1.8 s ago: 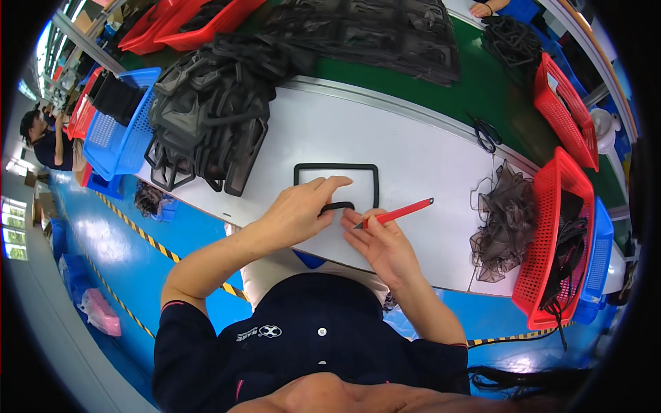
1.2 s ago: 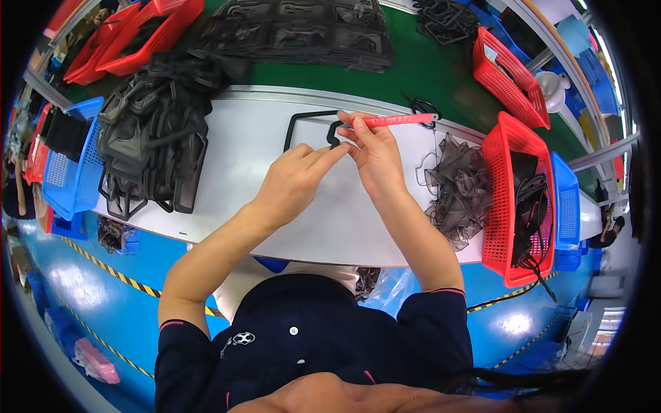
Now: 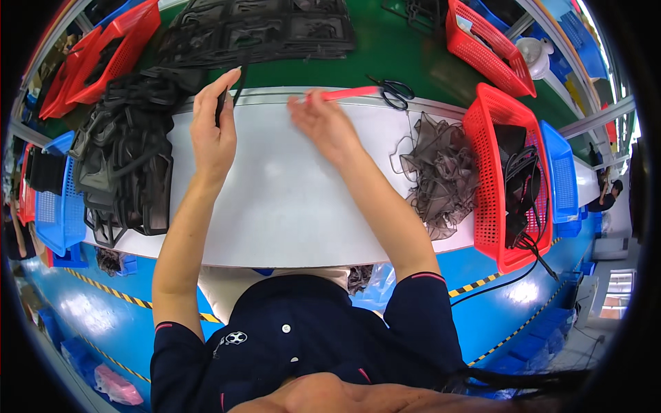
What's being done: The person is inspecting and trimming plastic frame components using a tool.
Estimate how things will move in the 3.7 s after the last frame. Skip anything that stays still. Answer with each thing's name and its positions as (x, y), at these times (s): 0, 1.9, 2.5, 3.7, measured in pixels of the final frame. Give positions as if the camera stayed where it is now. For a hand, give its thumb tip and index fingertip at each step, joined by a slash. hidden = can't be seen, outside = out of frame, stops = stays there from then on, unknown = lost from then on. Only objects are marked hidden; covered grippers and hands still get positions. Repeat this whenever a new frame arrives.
red craft knife: (341, 94) (318, 139) (344, 217) (279, 193)
black notched plastic frame: (230, 93) (296, 134) stops
black notched plastic frame: hidden (203, 171) (281, 220) (257, 227)
left hand: (229, 100)/(237, 74) (180, 121)/(197, 138) (244, 200)/(258, 194) (226, 211)/(244, 207)
right hand: (360, 77)/(355, 78) (298, 160)/(277, 163) (298, 213)/(296, 204) (254, 204)/(245, 206)

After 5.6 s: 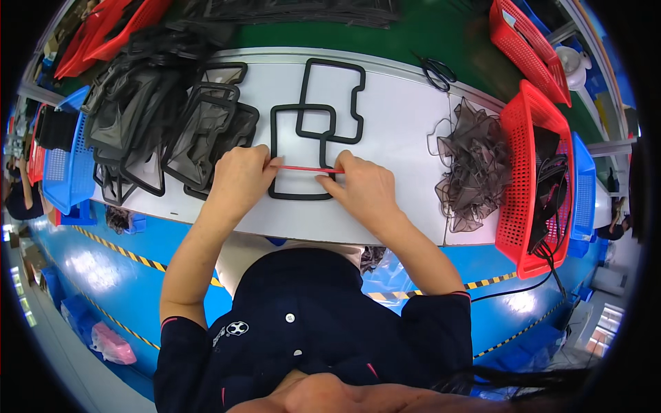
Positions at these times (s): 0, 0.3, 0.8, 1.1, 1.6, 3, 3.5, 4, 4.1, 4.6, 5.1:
red craft knife: (308, 169) (348, 94) (343, 100) (339, 99) (428, 87) (502, 155) (508, 158) (518, 159) (523, 161) (416, 173) (353, 164)
black notched plastic frame: (303, 152) (328, 99) stops
black notched plastic frame: (200, 140) (200, 140) (200, 140) (200, 140) (197, 134) (271, 176) (251, 167) (177, 184) (209, 170) (293, 190) (289, 191)
gray mesh scrap: hidden hidden hidden hidden hidden (351, 164) (376, 165) (475, 164) hidden hidden hidden
left hand: (275, 162)/(259, 169) (295, 94)/(280, 103) (300, 102)/(286, 109) (306, 103)/(289, 108) (223, 148)/(211, 123) (224, 185)/(220, 164) (195, 183)/(191, 173) (171, 172)/(164, 161) (207, 188)/(209, 177) (265, 208)/(223, 166) (267, 213)/(235, 163)
right hand: (331, 176)/(346, 170) (358, 117)/(376, 120) (357, 118)/(372, 119) (353, 116)/(369, 114) (407, 86)/(387, 90) (479, 137)/(473, 134) (496, 147)/(496, 145) (500, 153)/(504, 153) (506, 154)/(509, 154) (378, 164)/(365, 155) (318, 179)/(302, 177)

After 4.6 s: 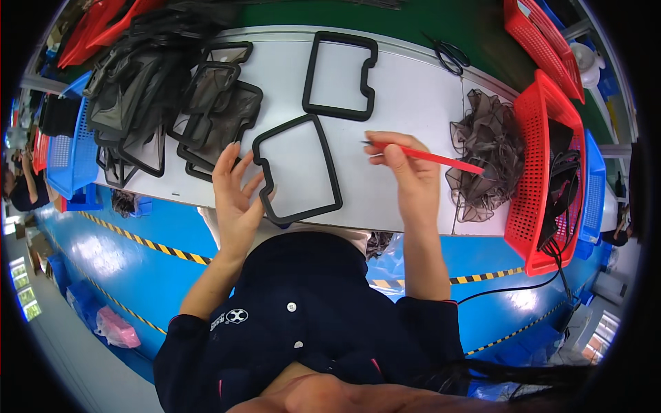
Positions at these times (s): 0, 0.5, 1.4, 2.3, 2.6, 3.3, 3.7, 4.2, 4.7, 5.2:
red craft knife: (429, 157) (362, 144) (364, 39) (349, 62) (364, 54) (371, 62) (375, 64) (371, 62) (464, 61) (405, 94)
black notched plastic frame: (341, 76) (341, 76) (341, 76) (339, 75) (350, 70) (355, 73) stops
black notched plastic frame: (341, 75) (341, 75) (341, 75) (339, 74) (350, 69) (355, 72) stops
black notched plastic frame: (297, 169) (297, 170) (343, 63) (338, 73) (350, 68) (355, 71) stops
black notched plastic frame: (203, 101) (203, 101) (203, 101) (203, 101) (203, 101) (203, 101) (203, 101) (203, 101) (202, 97) (242, 111)
left hand: (269, 189)/(226, 144) (270, 194)/(239, 141) (316, 68)/(285, 92) (311, 83)/(294, 87) (321, 77)/(303, 82) (329, 76)/(308, 85) (339, 63)/(306, 66) (344, 42)/(349, 27) (214, 73)/(207, 67) (201, 106)/(202, 81)
right hand: (389, 145)/(376, 135) (325, 159)/(308, 157) (368, 62)/(381, 77) (365, 92)/(374, 93) (375, 83)/(386, 82) (382, 86)/(393, 90) (378, 91)/(393, 88) (379, 92)/(392, 92) (443, 53)/(416, 53) (358, 87)/(334, 75)

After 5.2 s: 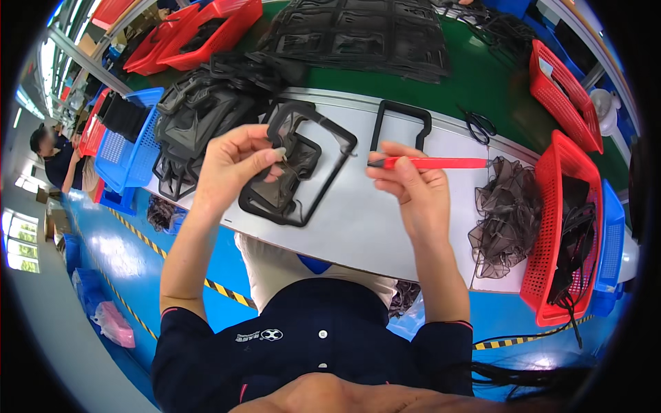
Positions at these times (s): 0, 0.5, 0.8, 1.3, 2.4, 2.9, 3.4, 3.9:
red craft knife: (434, 163) (369, 194) (373, 190) (539, 218) (549, 230) (516, 217) (361, 174) (349, 192)
black notched plastic frame: (305, 163) (329, 211) (324, 211) (327, 229) (322, 196) (320, 191) (324, 192) (321, 208)
thin mesh strip: hidden (328, 214) (324, 200) (436, 203) (440, 211) (480, 216) (456, 220) hidden
left hand: (275, 153)/(278, 133) (307, 202)/(309, 185) (306, 197)/(307, 182) (297, 213)/(292, 178) (282, 176)/(271, 177) (308, 151)/(311, 134) (288, 195)/(279, 186) (285, 200)/(298, 176)
right hand: (399, 156)/(381, 145) (337, 194)/(323, 197) (339, 197)/(332, 199) (522, 203)/(520, 201) (523, 221)/(521, 221) (486, 197)/(488, 190) (322, 186)/(315, 181) (311, 190)/(302, 176)

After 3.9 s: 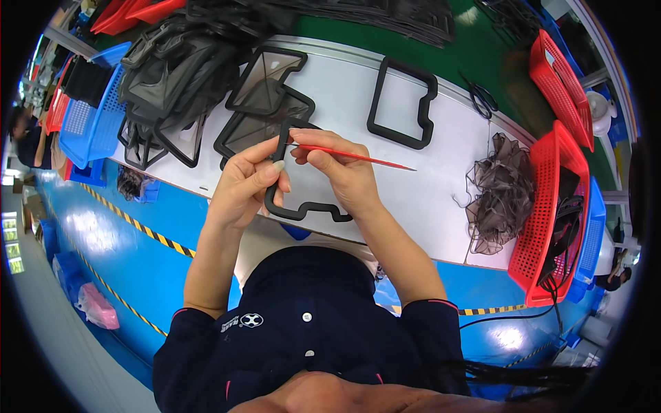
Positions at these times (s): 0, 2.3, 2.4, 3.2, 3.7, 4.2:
red craft knife: (353, 157) (370, 182) (370, 182) (372, 184) (371, 184) (373, 190)
black notched plastic frame: (313, 172) (308, 198) stops
left hand: (275, 164)/(288, 135) (278, 168)/(290, 194) (278, 168)/(290, 194) (284, 168)/(296, 194) (289, 171)/(300, 198) (291, 175)/(301, 203)
right hand: (307, 153)/(296, 136) (321, 179)/(305, 164) (321, 179)/(305, 164) (325, 182)/(310, 167) (323, 181)/(308, 166) (322, 186)/(306, 172)

